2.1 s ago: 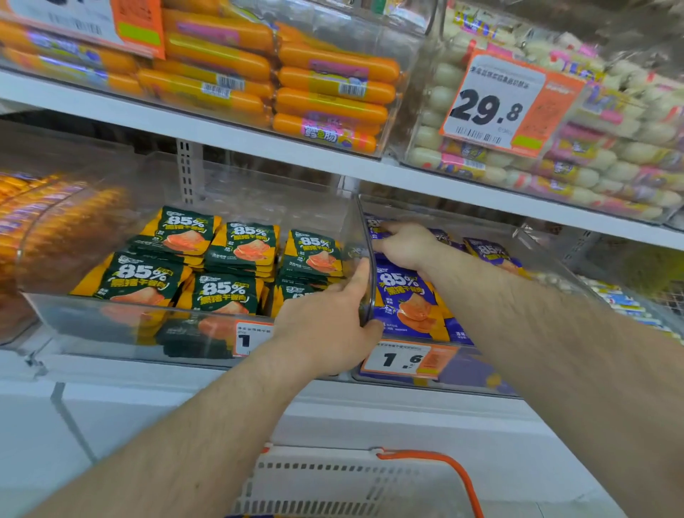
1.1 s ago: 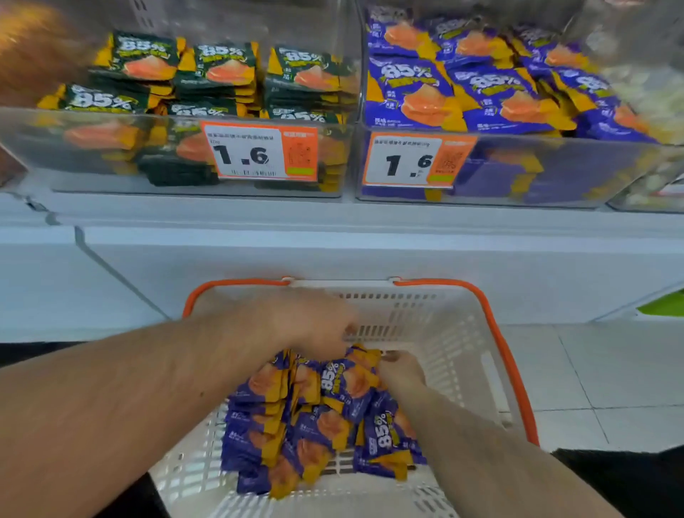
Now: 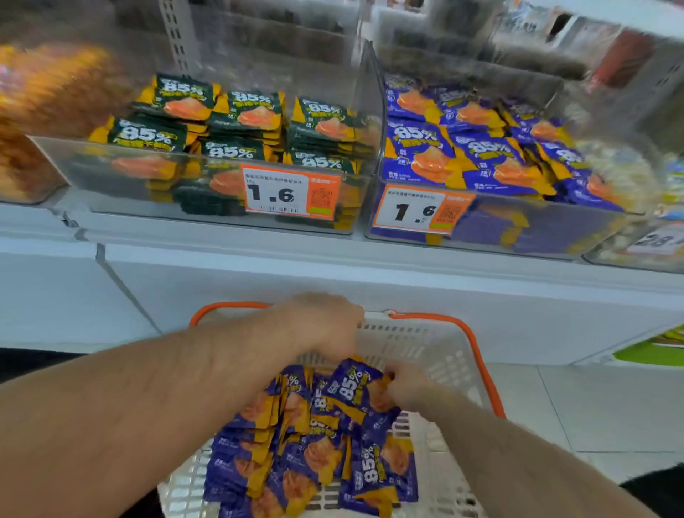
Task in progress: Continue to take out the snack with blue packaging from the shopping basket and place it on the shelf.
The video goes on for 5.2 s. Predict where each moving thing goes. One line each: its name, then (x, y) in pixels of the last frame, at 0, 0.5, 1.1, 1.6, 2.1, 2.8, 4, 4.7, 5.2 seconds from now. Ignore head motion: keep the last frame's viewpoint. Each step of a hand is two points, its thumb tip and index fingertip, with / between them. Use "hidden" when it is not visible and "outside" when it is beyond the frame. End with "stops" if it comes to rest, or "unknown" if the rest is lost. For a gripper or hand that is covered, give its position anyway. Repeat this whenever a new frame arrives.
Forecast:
blue 85% snack packet: (363, 391) (379, 345) (460, 201) (504, 108) (472, 84) (458, 96) (466, 105) stops
left hand: (352, 342)/(355, 326) (336, 305)/(330, 299) (412, 149)/(406, 161) (403, 101)/(393, 84) (401, 134)/(400, 104) (402, 136)/(400, 95) (433, 202)/(443, 198) (328, 378)/(325, 378) (335, 376)/(334, 374)
right hand: (377, 397)/(386, 390) (406, 344)/(380, 317) (415, 258)/(456, 216) (456, 170)/(488, 129) (447, 99)/(472, 93) (462, 119)/(447, 94) (479, 112)/(469, 147) (344, 394)/(348, 398) (335, 396)/(346, 379)

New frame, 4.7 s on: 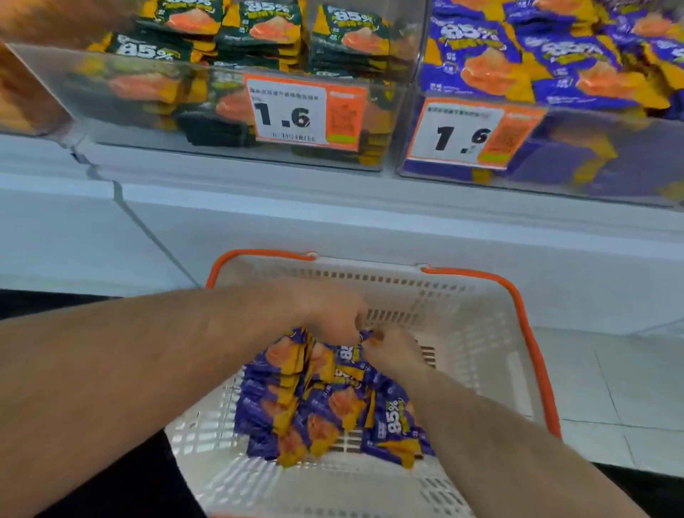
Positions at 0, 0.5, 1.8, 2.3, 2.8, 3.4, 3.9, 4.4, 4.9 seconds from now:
blue 85% snack packet: (358, 351) (368, 344) (431, 237) (573, 42) outside outside outside outside (647, 4)
left hand: (350, 332)/(346, 331) (358, 330)/(358, 328) (406, 201)/(422, 194) (484, 1)/outside outside (516, 1)/outside outside outside (372, 279)/(365, 285)
right hand: (369, 348)/(373, 352) (359, 349)/(373, 334) (455, 240)/(472, 197) (484, 154)/(535, 96) outside outside/(628, 17) outside/(623, 27) outside (389, 284)/(388, 300)

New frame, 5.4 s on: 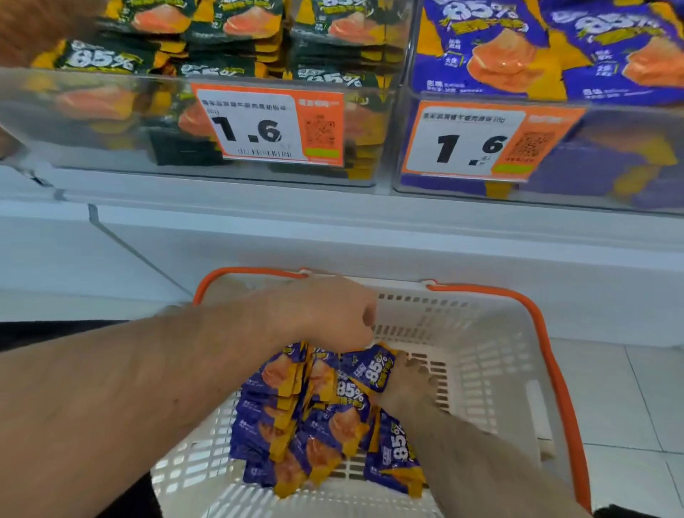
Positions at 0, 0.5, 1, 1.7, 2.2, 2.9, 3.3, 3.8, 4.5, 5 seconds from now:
blue 85% snack packet: (379, 372) (382, 372) (388, 338) outside (486, 20) (478, 27) (493, 42) stops
blue 85% snack packet: (400, 445) (400, 445) (400, 445) (400, 445) (400, 445) (400, 445) (400, 445) (409, 447) (408, 394) (450, 327)
left hand: (369, 327)/(376, 322) (365, 325)/(369, 315) (360, 296)/(354, 253) (340, 25)/outside (378, 151)/(426, 62) (383, 157)/(419, 81) (402, 266)/(406, 239) (370, 353)/(388, 344) (369, 330)/(385, 314) (426, 309)/(438, 307)
right hand: (364, 391)/(402, 358) (392, 378)/(396, 379) (409, 323)/(412, 320) outside outside (475, 40)/outside (450, 155)/(436, 149) (396, 409)/(401, 391) (404, 394)/(409, 386) (443, 281)/(444, 283)

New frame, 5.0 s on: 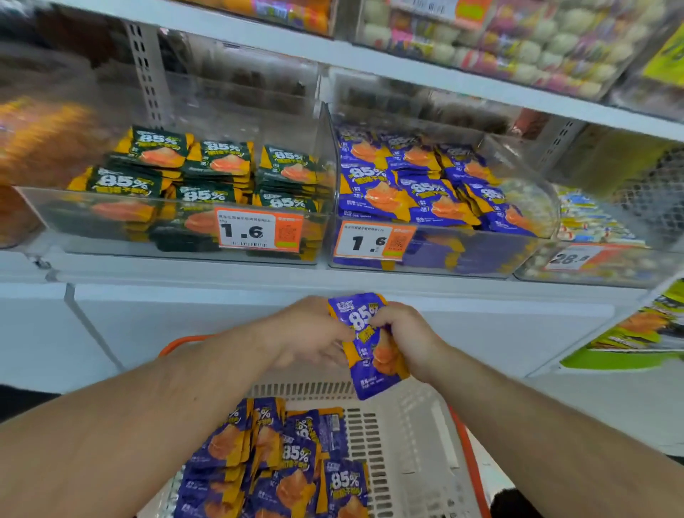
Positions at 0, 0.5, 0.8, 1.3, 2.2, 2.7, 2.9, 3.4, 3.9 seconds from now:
blue 85% snack packet: (370, 344) (392, 252) (443, 165) (427, 185) (435, 200) stops
blue 85% snack packet: (346, 491) (346, 491) (346, 491) (346, 491) (346, 491) (346, 491) (346, 491) (341, 490) (341, 421)
left hand: (355, 338)/(362, 336) (371, 256)/(378, 255) (376, 235)/(370, 191) (351, 249)/(349, 203) (362, 262)/(367, 232) (284, 394)/(299, 399) (286, 410)/(290, 402) (298, 411)/(306, 398) (311, 369)/(316, 348)
right hand: (364, 321)/(365, 325) (358, 295)/(391, 264) (420, 186)/(441, 173) (410, 187)/(421, 186) (428, 199)/(427, 181) (315, 403)/(316, 413) (329, 473)/(338, 446) (334, 504)/(341, 460) (356, 398)/(340, 395)

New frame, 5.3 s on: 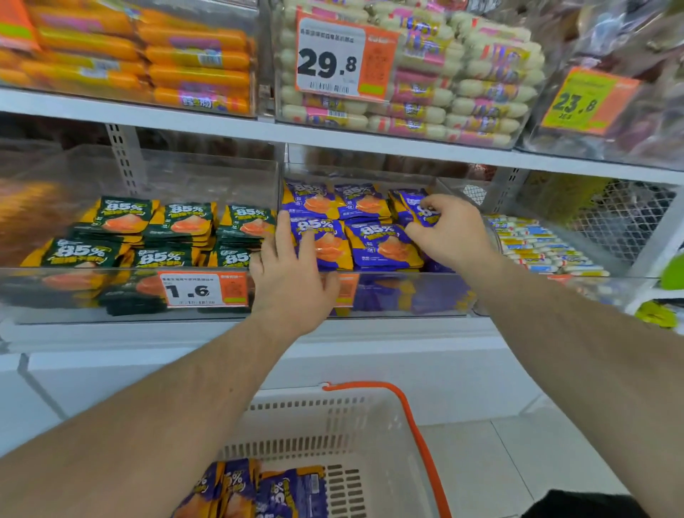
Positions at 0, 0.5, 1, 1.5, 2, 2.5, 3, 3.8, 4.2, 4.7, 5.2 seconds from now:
blue 85% snack packet: (421, 215) (431, 241) (433, 240) (448, 246) stops
blue 85% snack packet: outside outside outside outside outside outside (283, 455) (298, 284) (319, 218) (300, 193) (302, 188)
left hand: (332, 274)/(307, 230) (332, 280)/(306, 230) (333, 291)/(309, 230) (265, 375)/(270, 342) (222, 436)/(235, 429) (239, 453)/(245, 442) (252, 421)/(248, 404) (287, 285)/(296, 280) (279, 247)/(286, 228) (288, 238)/(280, 217) (286, 237)/(276, 220)
right hand: (409, 223)/(421, 204) (418, 237)/(424, 231) (424, 233)/(429, 222) (283, 337)/(288, 341) (250, 517)/(270, 492) outside/(289, 506) (290, 437)/(289, 425) (273, 334)/(314, 280) (306, 250)/(333, 213) (284, 183)/(315, 190) (298, 215)/(303, 188)

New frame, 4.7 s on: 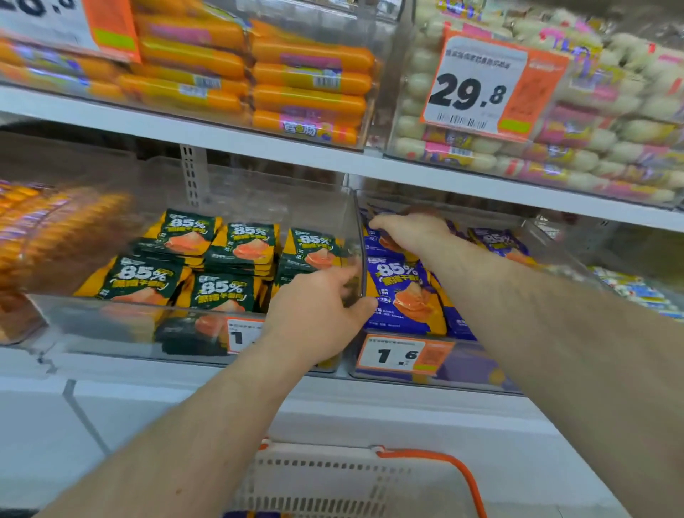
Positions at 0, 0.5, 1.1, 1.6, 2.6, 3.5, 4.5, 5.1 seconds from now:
blue 85% snack packet: outside outside outside outside outside (339, 433) (449, 235) (433, 234)
left hand: (375, 289)/(363, 260) (373, 289)/(359, 263) (353, 309)/(357, 297) outside/(264, 496) (232, 516)/(243, 497) (305, 411)/(315, 396) (397, 278)/(379, 232) (397, 280)/(379, 237)
right hand: (365, 217)/(393, 225) (374, 253)/(379, 220) (385, 249)/(382, 236) (301, 469)/(301, 486) outside (369, 423)/(376, 406) (433, 236)/(461, 242) (435, 231)/(441, 240)

